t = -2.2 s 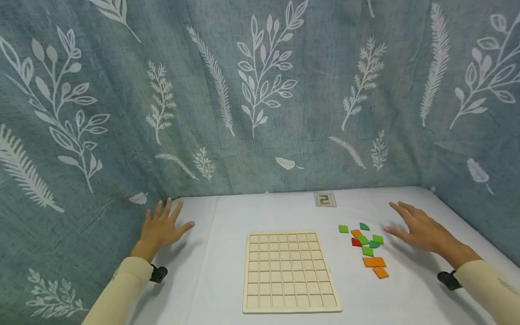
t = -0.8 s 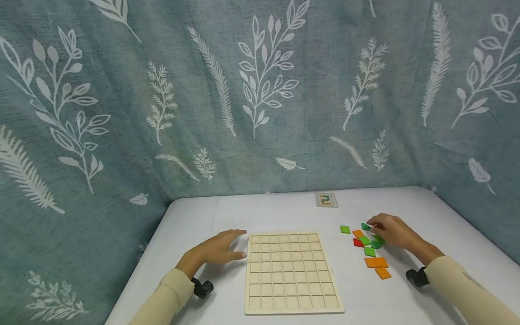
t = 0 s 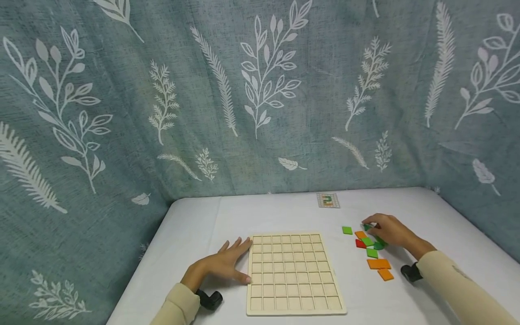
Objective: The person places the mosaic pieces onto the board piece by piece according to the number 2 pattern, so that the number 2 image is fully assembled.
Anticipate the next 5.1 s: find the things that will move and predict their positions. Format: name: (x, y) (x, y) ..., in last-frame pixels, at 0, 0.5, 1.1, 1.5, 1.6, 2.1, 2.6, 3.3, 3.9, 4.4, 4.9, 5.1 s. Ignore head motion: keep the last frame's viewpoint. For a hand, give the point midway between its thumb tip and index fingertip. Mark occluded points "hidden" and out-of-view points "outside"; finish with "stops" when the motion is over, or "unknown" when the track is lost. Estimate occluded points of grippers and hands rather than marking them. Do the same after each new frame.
dark green quarter-circle tile: (367, 227) (367, 227) (368, 227) (369, 226) (369, 227) (364, 227) (354, 226) (332, 230) (312, 235) (302, 238) (298, 244) (296, 245)
right hand: (367, 226) (366, 227) (368, 227) (367, 227) (367, 227) (363, 228) (354, 225) (333, 229) (315, 233) (306, 236) (300, 240) (298, 241)

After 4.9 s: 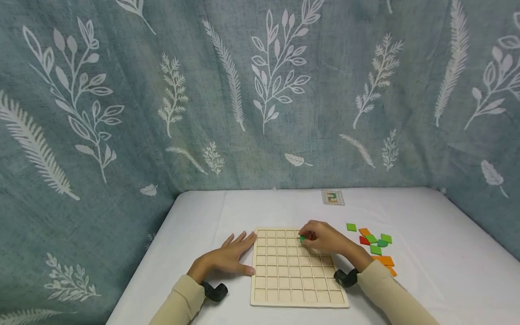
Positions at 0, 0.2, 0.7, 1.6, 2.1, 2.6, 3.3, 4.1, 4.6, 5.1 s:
right hand: (305, 236) (303, 237) (303, 238) (304, 240) (303, 240) (307, 236) (339, 225) (355, 222) (354, 224) (353, 226)

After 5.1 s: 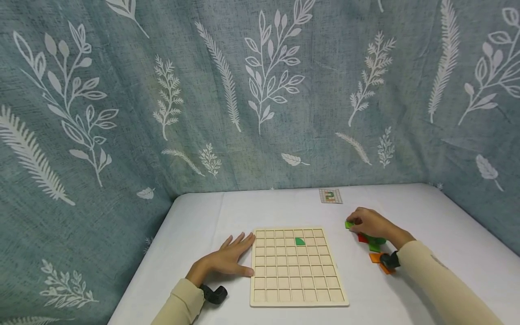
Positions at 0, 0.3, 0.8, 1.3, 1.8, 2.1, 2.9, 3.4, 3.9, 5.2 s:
light green square tile: (349, 225) (349, 225) (349, 226) (346, 224) (341, 223) (333, 224) (316, 229) (306, 228) (299, 231) (290, 239)
right hand: (350, 224) (350, 225) (350, 225) (347, 223) (342, 221) (335, 222) (319, 228) (309, 227) (301, 230) (293, 238)

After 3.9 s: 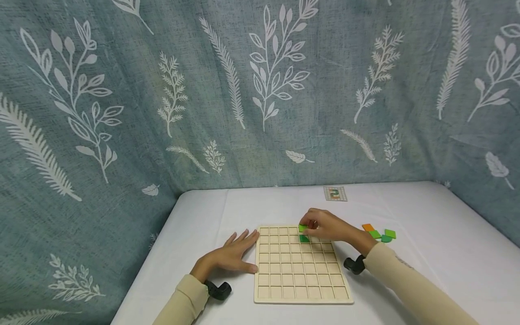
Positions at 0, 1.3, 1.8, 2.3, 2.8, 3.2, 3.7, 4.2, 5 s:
light green square tile: (303, 228) (294, 237) stops
right hand: (306, 228) (297, 235) (297, 237) (297, 237) (297, 237) (297, 237) (303, 228) (329, 227) (360, 226)

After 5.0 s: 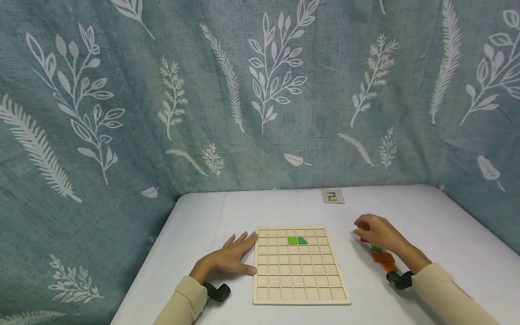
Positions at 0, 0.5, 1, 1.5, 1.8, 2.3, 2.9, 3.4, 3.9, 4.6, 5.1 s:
orange square tile: (364, 229) (364, 229) (364, 230) (364, 228) (363, 227) (357, 227) (339, 228) (328, 230) (311, 232) (294, 233) (286, 236)
right hand: (357, 228) (366, 226) (366, 228) (365, 227) (363, 227) (356, 227) (338, 227) (329, 228) (313, 231) (296, 233) (288, 234)

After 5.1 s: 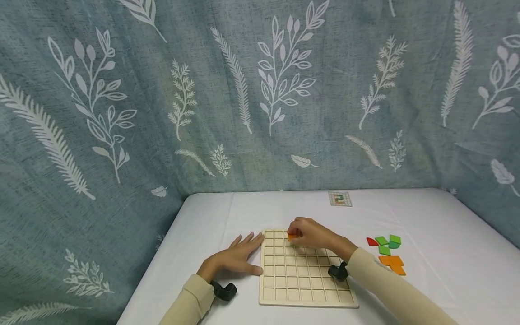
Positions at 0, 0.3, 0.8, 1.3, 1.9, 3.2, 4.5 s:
right hand: (295, 235) (293, 237) (291, 239) (291, 240) (291, 240) (321, 229) (383, 246)

